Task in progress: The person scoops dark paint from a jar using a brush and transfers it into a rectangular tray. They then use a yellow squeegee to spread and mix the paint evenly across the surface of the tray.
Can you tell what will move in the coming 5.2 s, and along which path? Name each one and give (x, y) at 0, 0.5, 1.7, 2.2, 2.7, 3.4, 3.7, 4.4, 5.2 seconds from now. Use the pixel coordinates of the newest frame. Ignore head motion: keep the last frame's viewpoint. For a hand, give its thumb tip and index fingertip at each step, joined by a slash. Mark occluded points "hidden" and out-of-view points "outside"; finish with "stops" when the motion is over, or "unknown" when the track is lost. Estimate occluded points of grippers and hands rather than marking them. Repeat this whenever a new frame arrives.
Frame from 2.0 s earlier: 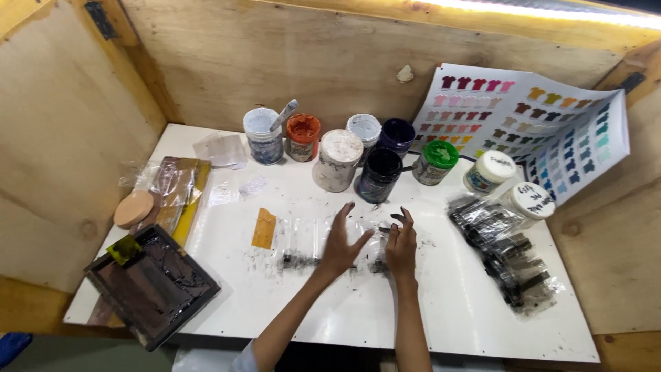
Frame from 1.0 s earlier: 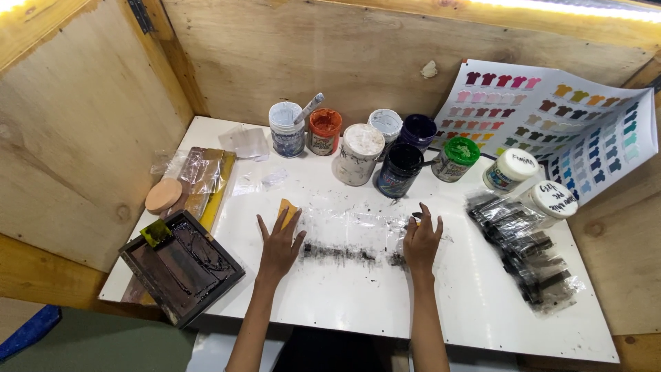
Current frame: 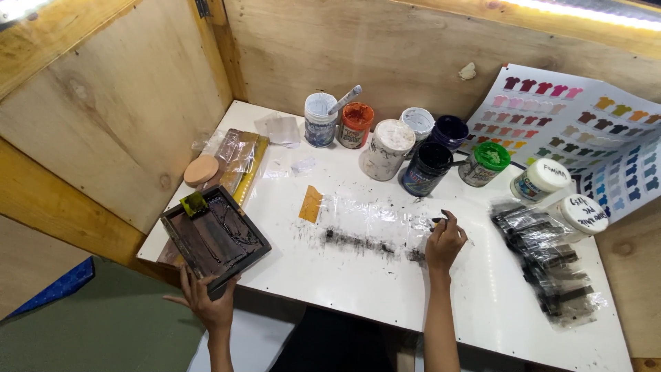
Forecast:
dark rectangular tray: (216, 239) (305, 221) (391, 227) (418, 234) (421, 226) (421, 228) stops
small yellow squeegee: (193, 204) (294, 181) (394, 193) (422, 199) stops
long black paint brush: (458, 163) (458, 163) (458, 163) (458, 163) (458, 163) (458, 163) (458, 163) (458, 163) (474, 152)
left hand: (236, 275)/(218, 277) (308, 272)/(293, 268) (384, 267)/(367, 226) (400, 273)/(393, 232) (405, 263)/(397, 222) (403, 264)/(396, 224) (403, 264)/(397, 225) (405, 268)/(398, 235) (407, 269)/(398, 235)
right hand: (444, 222)/(443, 213) (416, 231)/(414, 227) (419, 252)/(422, 246) (447, 261)/(449, 256) (449, 253)/(451, 248) (448, 254)/(450, 251) (448, 255)/(451, 252) (454, 254)/(472, 246) (499, 146)/(506, 146)

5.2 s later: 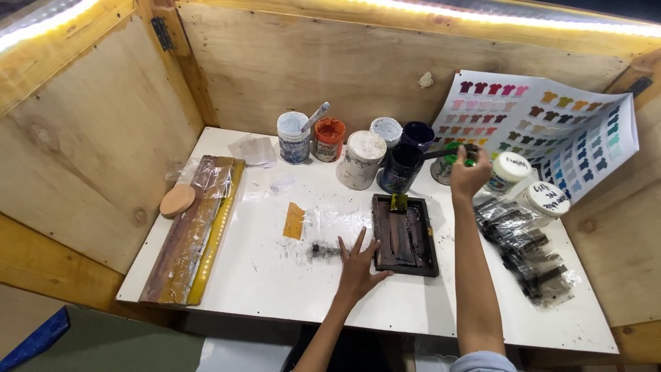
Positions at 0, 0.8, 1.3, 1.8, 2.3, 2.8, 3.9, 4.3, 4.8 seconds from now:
long black paint brush: (439, 154) (463, 165) (468, 158) (452, 200) (437, 201) (427, 201) (420, 199) stops
right hand: (462, 146)/(468, 145) (500, 164)/(502, 166) (507, 164)/(520, 167) (492, 195)/(493, 196) (466, 191)/(470, 188) (446, 191)/(450, 188) (432, 188)/(436, 183) stops

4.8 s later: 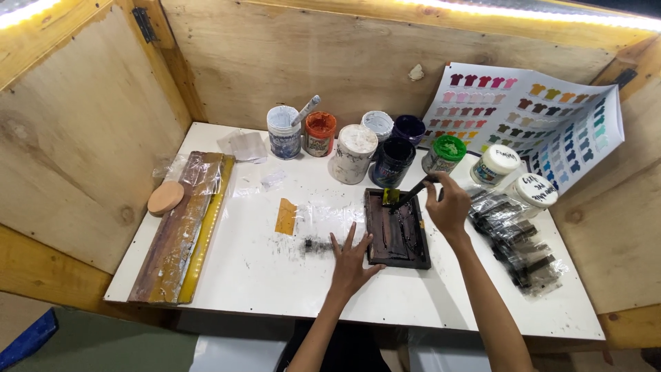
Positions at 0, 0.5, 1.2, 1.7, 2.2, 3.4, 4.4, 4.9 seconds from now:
small yellow squeegee: (390, 196) (390, 196) (390, 196) (389, 198) (389, 202) (391, 205) (388, 219) (386, 225)
long black paint brush: (411, 193) (445, 135) (421, 151) stops
right hand: (424, 182)/(426, 177) (482, 120)/(485, 121) (410, 186)/(409, 177) (401, 200)/(397, 185) (395, 205)/(392, 196) (397, 205)/(392, 204) (400, 223)/(393, 217) (399, 229)/(391, 221)

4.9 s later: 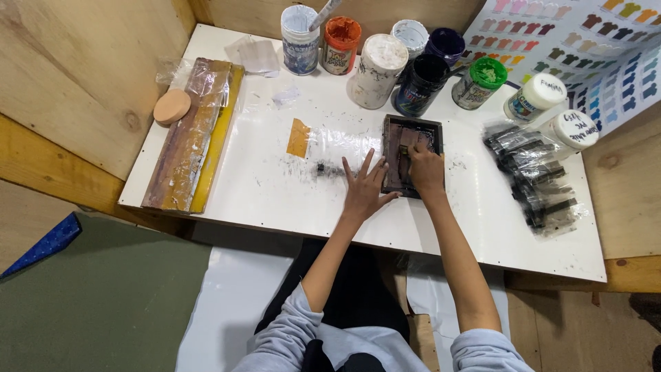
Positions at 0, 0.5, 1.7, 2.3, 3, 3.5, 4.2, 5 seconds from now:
small yellow squeegee: (405, 151) (404, 156) (402, 164) (403, 168) (405, 174) (412, 166) (407, 175) (410, 167)
right hand: (417, 158)/(409, 149) (415, 162)/(408, 154) (415, 172)/(409, 164) (415, 176)/(408, 167) (420, 176)/(410, 168) (421, 167)/(417, 158) (416, 174)/(418, 161) (422, 169)/(422, 160)

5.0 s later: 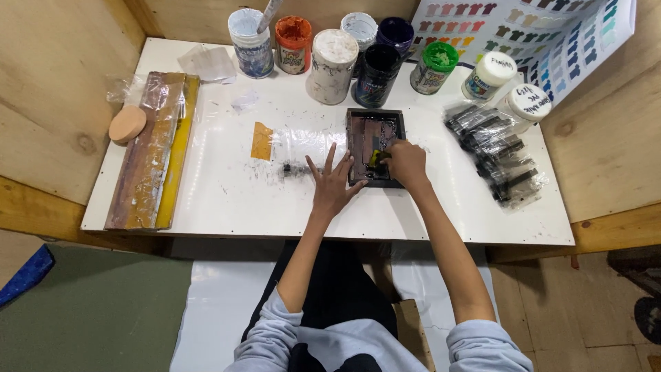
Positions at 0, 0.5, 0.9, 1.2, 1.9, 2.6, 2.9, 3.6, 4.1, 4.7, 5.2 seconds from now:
small yellow squeegee: (376, 160) (376, 143) (376, 133) (375, 126) (386, 119) (374, 142) (374, 153) (377, 170) (376, 120) (364, 138) (374, 159)
right hand: (387, 160)/(387, 152) (386, 144)/(386, 138) (384, 134)/(388, 128) (384, 127)/(384, 121) (391, 122)/(394, 117) (388, 144)/(380, 143) (392, 154)/(380, 151) (398, 170)/(385, 166) (384, 121)/(382, 117) (382, 134)/(367, 134) (397, 156)/(382, 158)

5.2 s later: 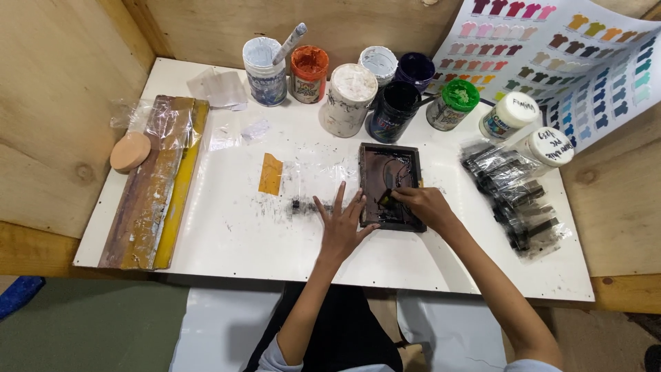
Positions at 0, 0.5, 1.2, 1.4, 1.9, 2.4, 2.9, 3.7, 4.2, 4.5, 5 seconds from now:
right hand: (410, 196)/(394, 197) (396, 189)/(378, 191) (410, 195)/(395, 190) (396, 206)/(390, 188) (385, 210)/(384, 195) (388, 212)/(395, 196) (398, 210)/(406, 196) (384, 208)/(389, 197) (400, 207)/(406, 192) (385, 202)/(389, 196) (395, 212)/(399, 199)

